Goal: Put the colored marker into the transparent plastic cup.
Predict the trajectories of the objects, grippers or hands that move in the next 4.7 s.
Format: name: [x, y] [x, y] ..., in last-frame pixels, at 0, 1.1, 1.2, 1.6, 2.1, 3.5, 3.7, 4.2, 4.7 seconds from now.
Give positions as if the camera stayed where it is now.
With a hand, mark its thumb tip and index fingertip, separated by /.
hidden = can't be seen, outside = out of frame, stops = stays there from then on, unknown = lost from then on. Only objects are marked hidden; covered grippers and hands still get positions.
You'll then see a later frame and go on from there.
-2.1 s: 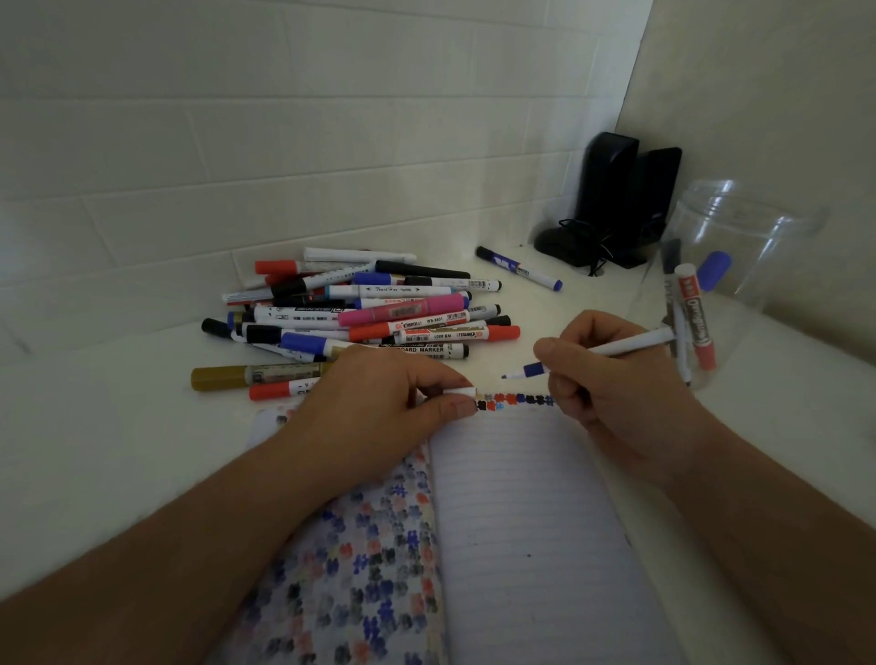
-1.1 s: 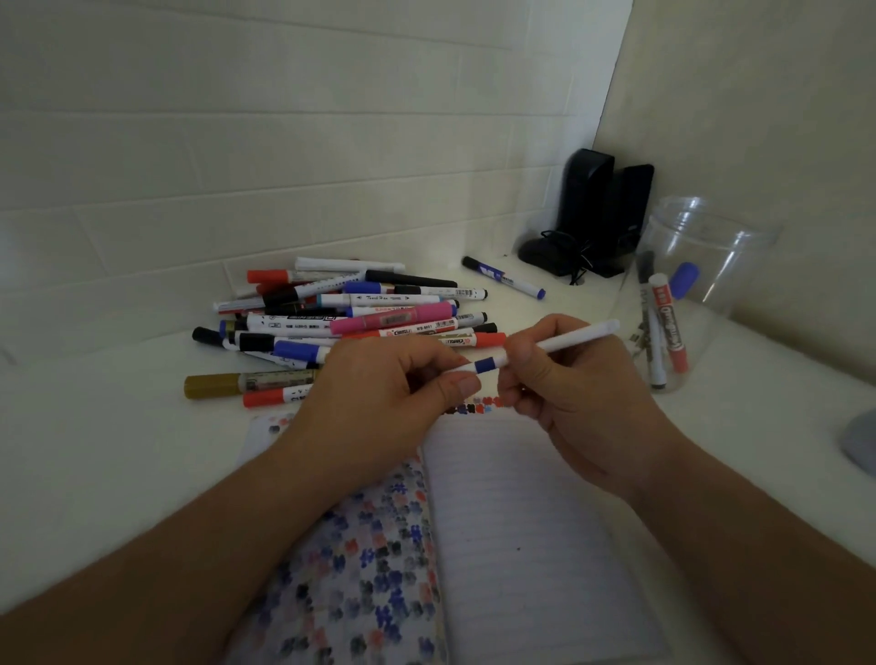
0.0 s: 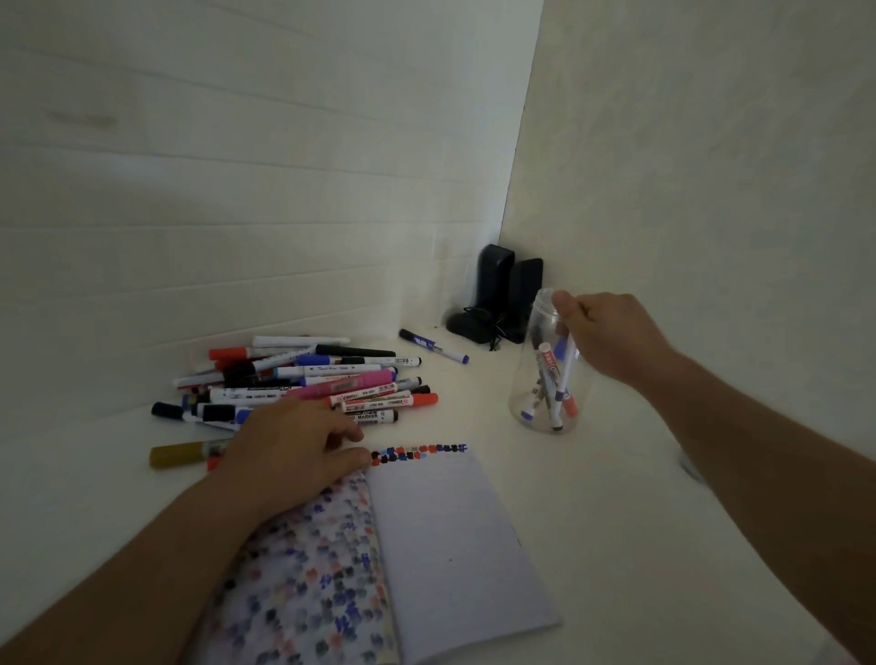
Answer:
thin white marker with blue tip: [567, 367] [567, 388] stops
slim white marker with red cap: hidden [403, 410] [403, 413] [411, 407] [438, 417] [473, 412] stops
left hand: [377, 449]/[366, 429] [397, 409]/[421, 387] [416, 418]/[426, 410] [392, 425]/[405, 416] [422, 435]/[422, 440] [416, 489]/[407, 457] stops
right hand: [562, 290]/[565, 339] [382, 419]/[380, 417] [410, 403]/[388, 439] [441, 379]/[414, 408] [414, 407]/[435, 426] [439, 431]/[458, 435] stops

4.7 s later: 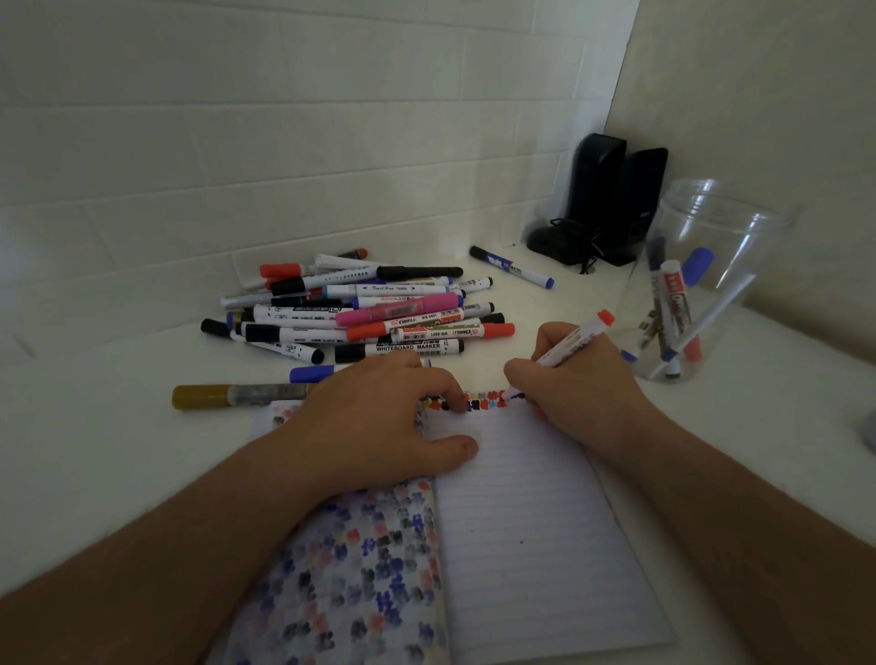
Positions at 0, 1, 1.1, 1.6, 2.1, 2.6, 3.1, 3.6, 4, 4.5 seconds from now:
slim white marker with red cap: [560, 352] [599, 331] [601, 323] [534, 346] [513, 350] [555, 320] [767, 153] [649, 309] stops
thick gold marker: [253, 395] [253, 395] [253, 395] [253, 395] [253, 395] [253, 395] [253, 395] [253, 395] [260, 375] [269, 351]
left hand: [478, 442]/[469, 400] [427, 368]/[441, 335] [434, 360]/[433, 346] [447, 368]/[449, 360] [443, 358]/[451, 368] [471, 378]/[496, 341] [457, 387]/[483, 361] [456, 389]/[481, 379] [333, 359]/[343, 357] [297, 361]/[306, 350]
right hand: [514, 368]/[544, 374] [536, 321]/[562, 331] [551, 308]/[558, 319] [554, 342]/[524, 342] [524, 332]/[521, 352] [579, 256]/[577, 296] [755, 119]/[845, 63] [701, 179]/[698, 256] [422, 427]/[413, 406] [368, 508]/[323, 473]

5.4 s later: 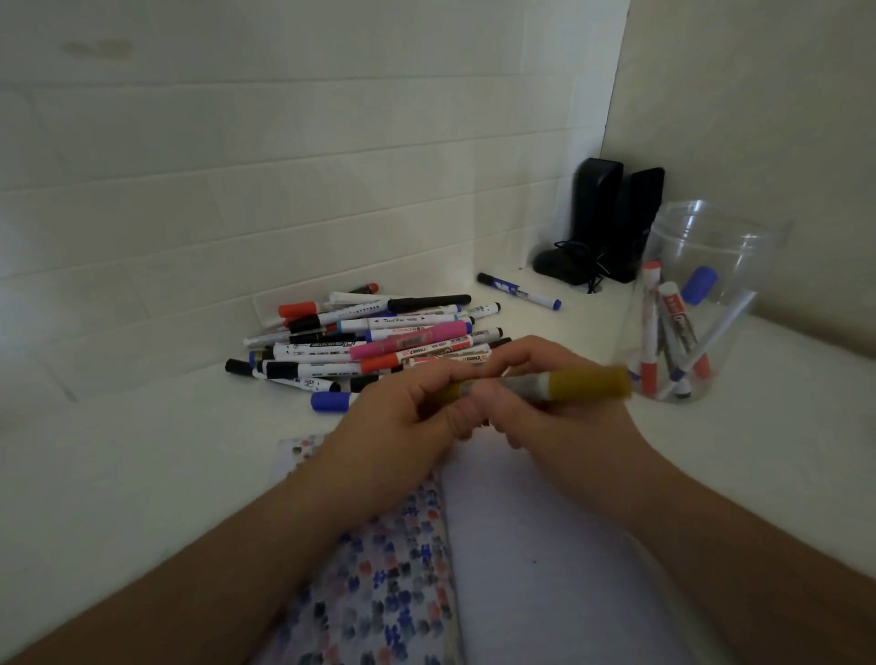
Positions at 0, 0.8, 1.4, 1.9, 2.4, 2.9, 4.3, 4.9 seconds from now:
thick gold marker: [520, 388] [548, 388] [594, 327] [581, 367] [580, 366] [579, 368] [610, 354] [527, 392]
left hand: [488, 399]/[501, 388] [515, 414]/[518, 445] [504, 480]/[484, 427] [505, 483]/[480, 442] [505, 484]/[477, 444] [506, 484]/[480, 445] [469, 415]/[488, 383] [487, 422]/[483, 407]
right hand: [474, 390]/[482, 376] [486, 389]/[512, 405] [530, 344]/[550, 352] [529, 392]/[554, 396] [534, 391]/[558, 393] [532, 393]/[561, 392] [552, 351]/[566, 359] [537, 369]/[520, 378]

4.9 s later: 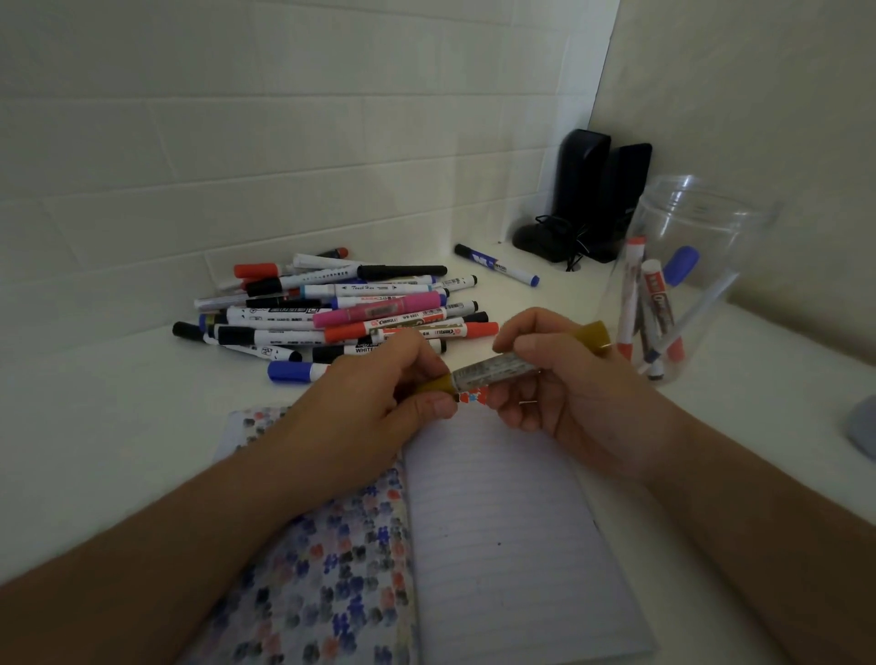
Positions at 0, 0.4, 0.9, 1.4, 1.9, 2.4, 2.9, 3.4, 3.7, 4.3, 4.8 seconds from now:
thick gold marker: [501, 367] [497, 361] [589, 250] [696, 283] [696, 295] [695, 312] stops
thick white marker with blue cap: [320, 372] [320, 372] [320, 372] [340, 379] [389, 363] [497, 359] [486, 382] [483, 403] [482, 404] [605, 305] [575, 345]
left hand: [457, 397]/[453, 381] [443, 381]/[440, 373] [430, 381]/[446, 342] [384, 366]/[403, 347] [419, 360]/[440, 315] [436, 391]/[436, 336] [450, 404]/[457, 354] [451, 427]/[447, 402] stops
right hand: [512, 343]/[494, 352] [494, 328]/[514, 359] [582, 244]/[632, 193] [726, 172]/[697, 178] [533, 272]/[524, 254] [537, 342]/[522, 343] [457, 387]/[444, 370] [444, 406]/[454, 404] [450, 411]/[442, 394] [570, 344]/[558, 277] [515, 361]/[542, 364]

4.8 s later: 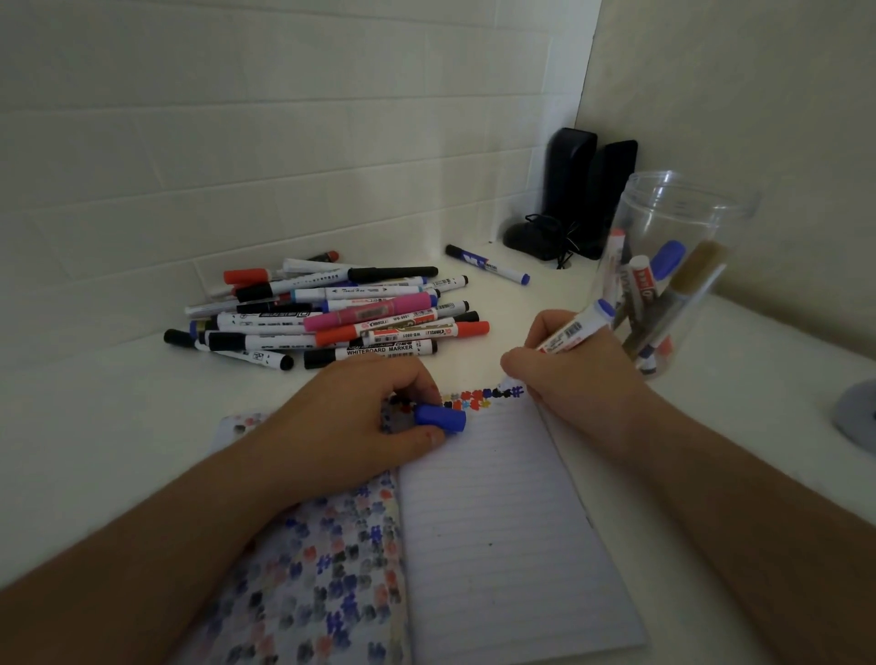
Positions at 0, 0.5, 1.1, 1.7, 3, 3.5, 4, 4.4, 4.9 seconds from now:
thick white marker with blue cap: [561, 341] [548, 348] [547, 349] [550, 348] [560, 343] [493, 356] [499, 355] [535, 284] [709, 193]
left hand: [443, 433]/[441, 404] [444, 432]/[442, 405] [445, 433]/[442, 403] [443, 432]/[442, 404] [434, 398]/[434, 363] [439, 402]/[433, 366] [432, 397]/[428, 363] [425, 398]/[435, 367] [368, 359]/[373, 336]
right hand: [505, 359]/[531, 362] [503, 365]/[534, 367] [501, 368]/[534, 370] [502, 367]/[533, 367] [502, 348]/[525, 355] [502, 333]/[468, 349] [503, 334]/[464, 347] [550, 252]/[587, 212] [713, 151]/[755, 111]

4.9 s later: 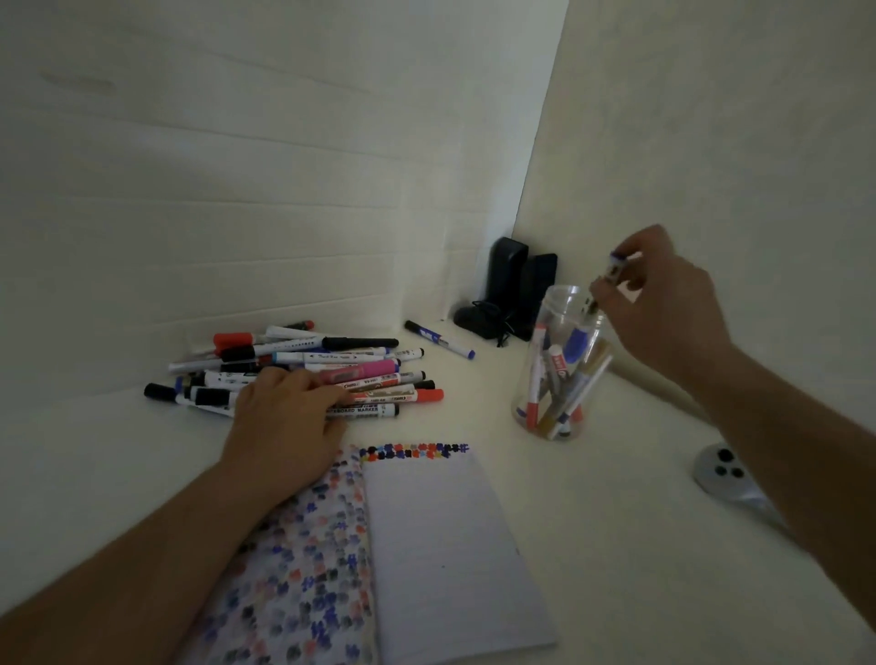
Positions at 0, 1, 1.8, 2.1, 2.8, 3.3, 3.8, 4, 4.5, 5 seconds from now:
thick white marker with blue cap: [595, 308] [569, 365] stops
whiteboard marker with black cap: [345, 410] [405, 424] [430, 445] [423, 448] [522, 397] [504, 409] stops
left hand: [340, 417]/[344, 397] [404, 431]/[408, 407] [396, 453]/[402, 425] [407, 463]/[402, 437] [407, 479]/[410, 452] stops
right hand: [596, 282]/[618, 262] [398, 432]/[387, 401] [410, 437]/[399, 440] [398, 450]/[396, 435] [470, 401]/[495, 412] [466, 424]/[485, 428] stops

